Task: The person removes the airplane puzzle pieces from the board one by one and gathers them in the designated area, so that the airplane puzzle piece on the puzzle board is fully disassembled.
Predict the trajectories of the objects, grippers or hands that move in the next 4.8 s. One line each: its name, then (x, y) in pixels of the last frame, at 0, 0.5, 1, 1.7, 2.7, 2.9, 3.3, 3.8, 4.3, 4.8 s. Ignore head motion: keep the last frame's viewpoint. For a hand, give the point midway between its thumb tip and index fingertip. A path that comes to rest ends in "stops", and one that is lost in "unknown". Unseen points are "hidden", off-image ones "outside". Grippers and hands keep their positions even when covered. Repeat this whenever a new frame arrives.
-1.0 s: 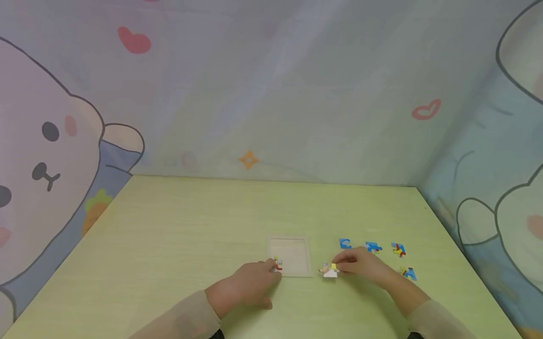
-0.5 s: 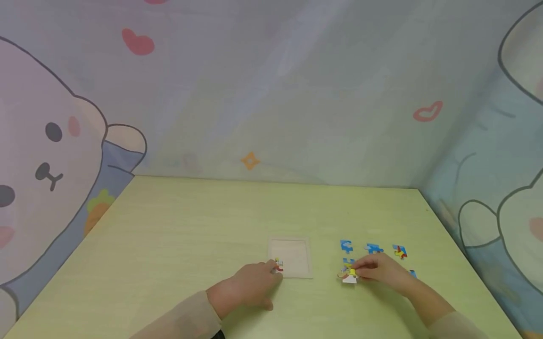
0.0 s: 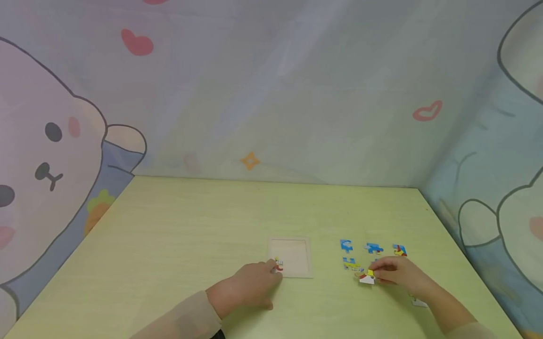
white, yellow and red edge puzzle piece: (366, 277) (376, 277) (384, 288) (389, 294) stops
right hand: (363, 266) (373, 269) (380, 277) (385, 283) (327, 258) (309, 254) (285, 255) (279, 258) (276, 256) (282, 250)

